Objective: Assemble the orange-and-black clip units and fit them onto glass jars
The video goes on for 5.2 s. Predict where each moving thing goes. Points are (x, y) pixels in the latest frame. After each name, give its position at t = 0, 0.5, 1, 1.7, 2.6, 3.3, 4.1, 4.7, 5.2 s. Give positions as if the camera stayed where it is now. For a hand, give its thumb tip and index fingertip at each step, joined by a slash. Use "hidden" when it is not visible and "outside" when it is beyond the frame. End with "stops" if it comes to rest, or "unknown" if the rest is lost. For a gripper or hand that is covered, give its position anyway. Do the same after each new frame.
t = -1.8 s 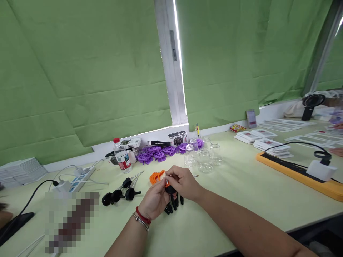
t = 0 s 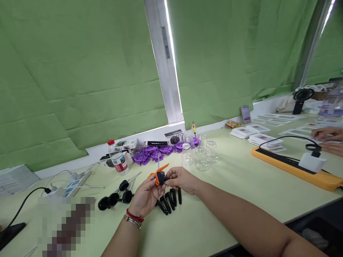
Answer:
black pump cap with orange lever: (161, 176) (154, 175) (154, 175) (156, 175) (149, 177) (150, 178) (149, 174) (159, 175) (153, 177)
black plastic spout: (180, 196) (180, 196) (182, 192) (170, 178) (166, 180) (164, 182) (161, 182) (168, 188) (161, 185)
left hand: (159, 178)/(163, 172) (155, 176)/(155, 172) (153, 174)/(156, 172) (154, 173)/(159, 174) (161, 179)/(156, 175) (161, 179)/(157, 176) (164, 184)/(151, 166) (174, 193)/(159, 170) (168, 186)/(153, 170)
right hand: (164, 183)/(167, 178) (168, 178)/(173, 179) (182, 192)/(187, 191) (174, 181)/(172, 181) (169, 183)/(163, 182) (166, 184)/(161, 183) (162, 183)/(164, 190) (161, 185)/(166, 191) (172, 170)/(169, 168)

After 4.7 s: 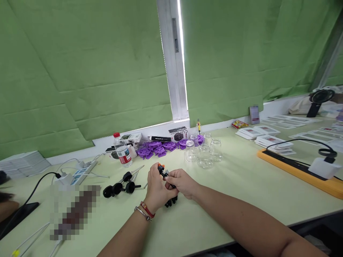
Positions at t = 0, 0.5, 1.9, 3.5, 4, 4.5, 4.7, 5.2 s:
black pump cap with orange lever: (161, 169) (155, 171) (159, 177) (159, 179) stops
black plastic spout: (170, 182) (163, 179) (166, 187) stops
left hand: (175, 187)/(162, 164) (170, 181)/(155, 164) (171, 191)/(162, 167) (168, 193)/(165, 172) unknown
right hand: (164, 179)/(168, 184) (174, 165)/(172, 164) (172, 173)/(170, 175) (168, 184)/(164, 187) stops

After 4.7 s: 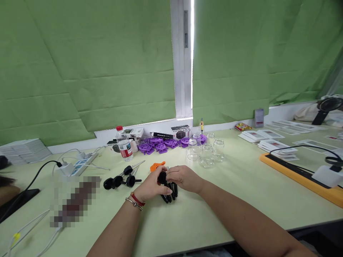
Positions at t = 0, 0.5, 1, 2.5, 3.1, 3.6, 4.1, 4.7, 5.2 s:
black pump cap with orange lever: (162, 176) (162, 176) hidden (159, 171) (158, 164) (160, 154) (172, 157) stops
black plastic spout: (168, 185) (168, 185) (166, 184) (165, 181) (165, 175) (175, 160) (181, 160) (184, 162) (184, 162)
right hand: (168, 180)/(167, 184) (169, 180)/(167, 182) (170, 182)/(169, 181) (168, 177)/(170, 180) (164, 177)/(168, 186) (175, 163)/(175, 168) (184, 162)/(185, 165) (173, 166)/(169, 166) unknown

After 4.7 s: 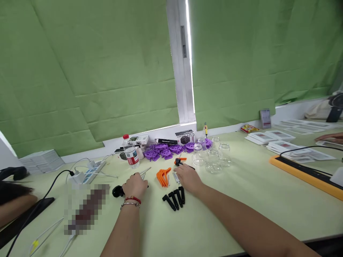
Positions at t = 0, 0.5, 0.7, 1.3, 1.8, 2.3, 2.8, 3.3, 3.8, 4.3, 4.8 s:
black pump cap with white tube: (140, 189) (141, 189) (142, 190) (146, 186) (160, 177) (160, 179) (164, 179) (168, 184) (166, 180) (154, 175) (153, 175)
orange plastic lever: hidden (167, 172) (167, 171) (168, 167) (182, 161) (171, 172) (170, 176) (170, 180) (171, 175) (153, 169) (153, 169)
left hand: (144, 181)/(141, 180) (139, 179)/(137, 181) (145, 177)/(139, 183) (147, 179)/(145, 180) (165, 177)/(163, 180) (169, 179)/(165, 177) (175, 181)/(170, 176) (166, 171)/(173, 176) (165, 171)/(168, 172) (152, 166)/(154, 170) (150, 165)/(153, 169)

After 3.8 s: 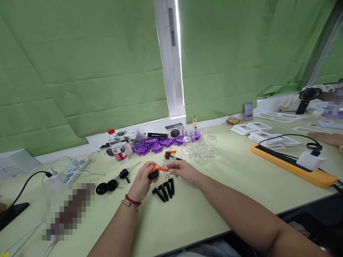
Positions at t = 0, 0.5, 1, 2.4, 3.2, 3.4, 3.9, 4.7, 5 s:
black pump cap with white tube: (154, 174) (142, 170) (142, 170) (162, 180) (160, 179) (161, 176) (159, 172) (150, 165) (149, 165)
orange plastic lever: (160, 168) (142, 164) (141, 164) (162, 176) (159, 170) (159, 169) (157, 166) (150, 157) (147, 157)
left hand: (153, 165)/(157, 166) (140, 161)/(142, 165) (138, 160)/(141, 164) (156, 166)/(166, 176) (157, 166)/(164, 173) (156, 167)/(163, 168) (157, 168)/(161, 166) (146, 164)/(148, 162) (146, 164)/(147, 162)
right hand: (169, 171)/(166, 169) (168, 174)/(167, 177) (165, 178)/(167, 181) (160, 168)/(161, 165) (159, 175)/(157, 177) (161, 180)/(155, 174) (159, 174)/(162, 168) (171, 183)/(178, 182) (177, 184)/(179, 183)

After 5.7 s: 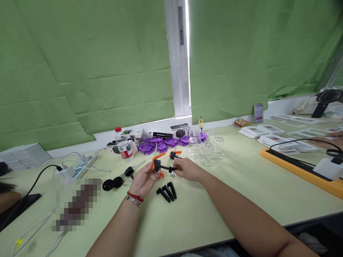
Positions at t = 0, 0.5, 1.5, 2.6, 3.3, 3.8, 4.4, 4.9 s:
left hand: (153, 163)/(155, 160) (152, 162)/(156, 160) (157, 162)/(160, 162) (161, 169)/(157, 160) (160, 167)/(152, 153) stops
right hand: (176, 173)/(175, 172) (173, 173)/(172, 174) (172, 173)/(171, 174) (170, 173)/(166, 174) (170, 173)/(164, 172) stops

